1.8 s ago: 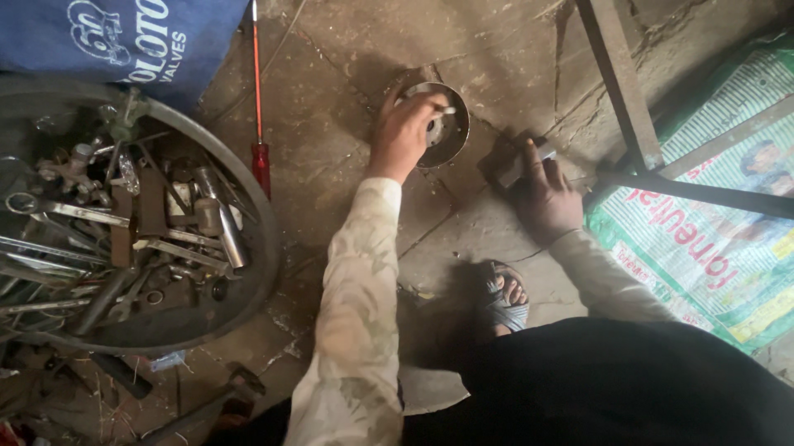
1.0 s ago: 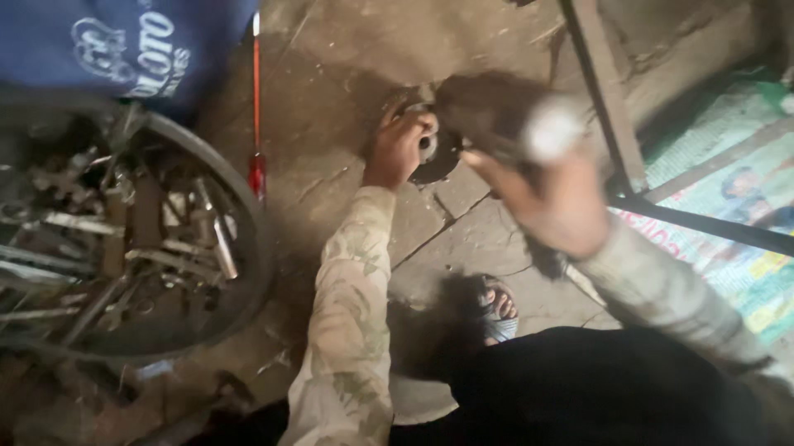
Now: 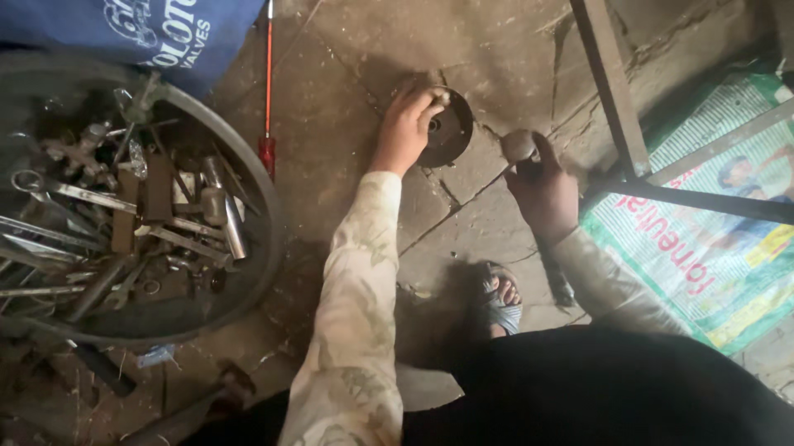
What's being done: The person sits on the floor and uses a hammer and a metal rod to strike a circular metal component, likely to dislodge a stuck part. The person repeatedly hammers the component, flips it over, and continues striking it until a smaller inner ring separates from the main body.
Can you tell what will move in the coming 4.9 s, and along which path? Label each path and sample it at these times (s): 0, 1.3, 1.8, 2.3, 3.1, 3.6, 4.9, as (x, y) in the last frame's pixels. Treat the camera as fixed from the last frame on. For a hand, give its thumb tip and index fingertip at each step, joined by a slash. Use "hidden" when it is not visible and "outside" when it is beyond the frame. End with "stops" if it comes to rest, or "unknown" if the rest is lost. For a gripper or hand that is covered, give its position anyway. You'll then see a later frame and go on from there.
hammer: (527, 161) (541, 208) stops
bowl-shaped metal housing: (438, 125) (437, 133) (369, 93) (401, 125) (493, 160) (594, 94) (537, 150)
thin metal punch rod: hidden hidden hidden (463, 201) (476, 224) stops
left hand: (437, 104)/(440, 93) (411, 117)/(392, 111) (366, 98)/(349, 77) (397, 129)/(367, 114) (477, 176)/(485, 158) (436, 149)/(448, 154) (433, 129)/(429, 110)
right hand: (506, 170)/(534, 133) (491, 193)/(495, 187) (488, 195)/(490, 185) (487, 207)/(486, 197) (534, 189)/(502, 163) (544, 156)/(541, 110) (540, 145)/(554, 96)

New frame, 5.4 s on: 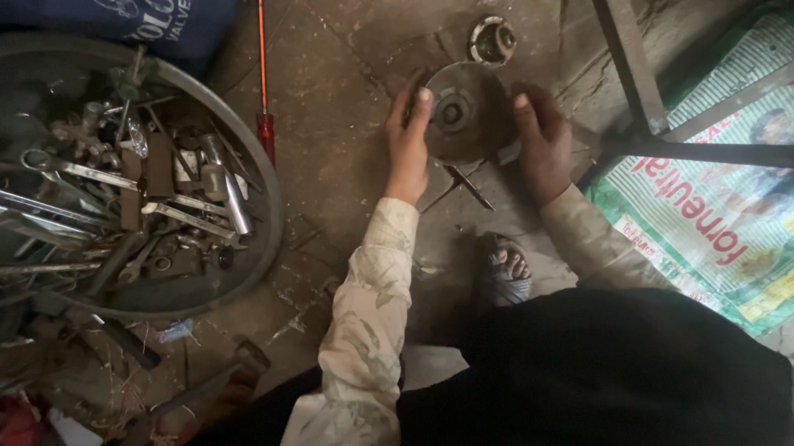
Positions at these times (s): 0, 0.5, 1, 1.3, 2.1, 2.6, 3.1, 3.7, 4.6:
bowl-shaped metal housing: (459, 113) (418, 139) (391, 163) (391, 163) (391, 163) (391, 163) (386, 161) (409, 8) outside
notched silver disc: (493, 42) (493, 42) (493, 42) (493, 42) (493, 42) (493, 42) (444, 76) (405, 34) outside
small dark metal ring: (502, 40) (502, 40) (521, 84) (470, 114) (392, 110) (345, 107) (347, 155) outside outside
left hand: (423, 96)/(423, 73) (387, 112)/(386, 112) (400, 102)/(375, 87) (460, 93)/(463, 87) (412, 98)/(409, 96) (367, 110)/(354, 101) (360, 151)/(347, 146) (374, 40)/(364, 46) unknown
right hand: (517, 105)/(516, 91) (495, 70)/(515, 30) (491, 91)/(507, 61) (462, 140)/(476, 93) (487, 113)/(495, 90) (497, 102)/(504, 78) (447, 101)/(456, 81) (524, 111)/(529, 105) (524, 90)/(539, 82)

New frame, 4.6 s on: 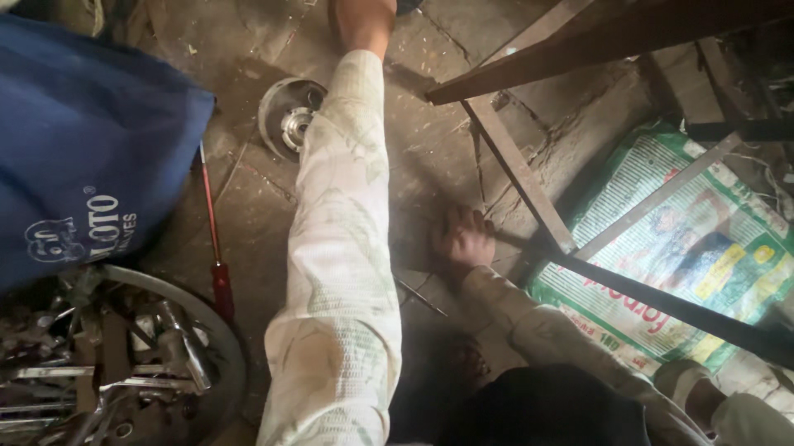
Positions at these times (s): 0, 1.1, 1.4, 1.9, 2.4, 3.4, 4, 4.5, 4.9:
grey round assembly with shaft: hidden (427, 248) (426, 260) (577, 272) (399, 190) (428, 186) (433, 199) (317, 313) outside
right hand: (438, 220)/(450, 212) (469, 294)/(445, 219) (449, 287)/(462, 221) (411, 300)/(502, 174) (394, 232)/(422, 155) (425, 200)/(451, 149) (429, 222)/(441, 176) outside/(459, 308) outside/(428, 353)

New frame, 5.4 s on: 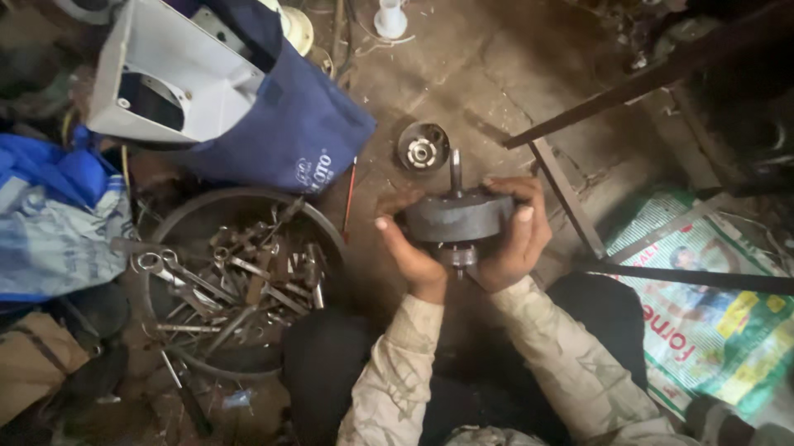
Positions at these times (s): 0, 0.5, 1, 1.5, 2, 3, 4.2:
grey round assembly with shaft: (458, 221) (441, 223) (458, 218) (459, 204) (443, 220) (487, 213) (506, 207)
left hand: (376, 222)/(406, 200) (370, 218)/(397, 207) (386, 209)/(444, 190) (429, 218)/(422, 182) (429, 219)/(430, 208) (438, 234)/(441, 236) (446, 242)/(442, 243)
right hand: (521, 209)/(491, 188) (504, 203)/(475, 193) (487, 272)/(474, 243) (491, 181)/(485, 162) (453, 250)/(433, 194) (481, 211)/(490, 184) (501, 199)/(512, 173)

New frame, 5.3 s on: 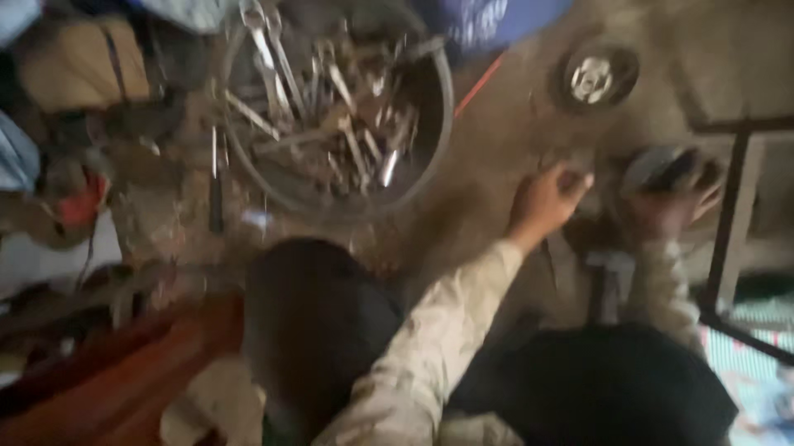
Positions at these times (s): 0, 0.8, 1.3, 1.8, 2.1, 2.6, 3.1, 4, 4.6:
grey round assembly with shaft: (661, 180) (656, 173) (653, 170) (544, 209) (547, 213) (561, 213) (591, 241) outside (730, 152)
left hand: (593, 170)/(579, 166) (594, 168)/(580, 168) (571, 163)/(562, 157) (371, 140)/(366, 125) (359, 148)/(354, 132) (347, 154)/(344, 146) (340, 140)/(337, 146) outside (673, 75)/(694, 61)

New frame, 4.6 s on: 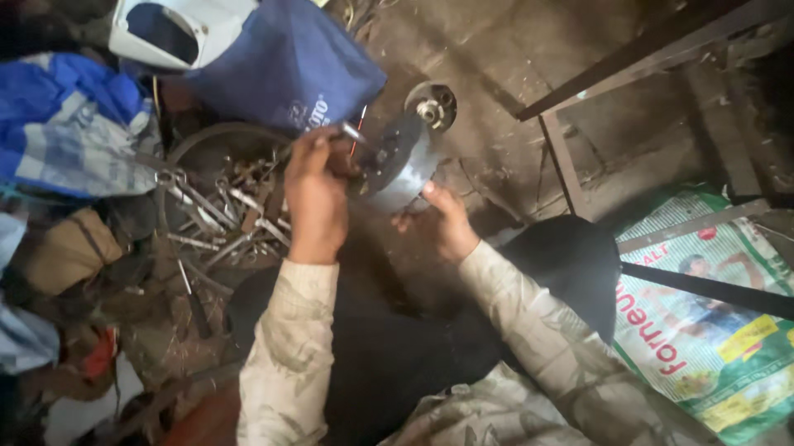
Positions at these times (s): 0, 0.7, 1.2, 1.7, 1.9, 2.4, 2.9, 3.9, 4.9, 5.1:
hammer: (473, 249) (473, 249) (473, 249) (473, 249) (473, 249) (473, 249) (485, 228) (513, 145) (493, 174) (487, 162)
grey round assembly with shaft: (398, 162) (490, 149) (487, 164) (475, 117) (446, 115) (437, 142) (451, 158) (451, 162) (442, 152) (440, 148)
left hand: (319, 141)/(331, 129) (507, 184)/(462, 98) (490, 200)/(488, 102) (422, 83)/(428, 83) (426, 131)/(427, 95) (427, 143)/(430, 135) (442, 154)/(435, 147) (444, 163)/(437, 145) (428, 150)/(426, 140) (417, 144)/(429, 143)
right hand: (430, 187)/(407, 176) (517, 159)/(460, 136) (462, 211)/(499, 143) (461, 172)/(515, 110) (433, 155)/(478, 102) (459, 215)/(485, 186) (480, 239)/(497, 227) (486, 164)/(503, 150) (483, 184)/(501, 171) (467, 187)/(486, 164)

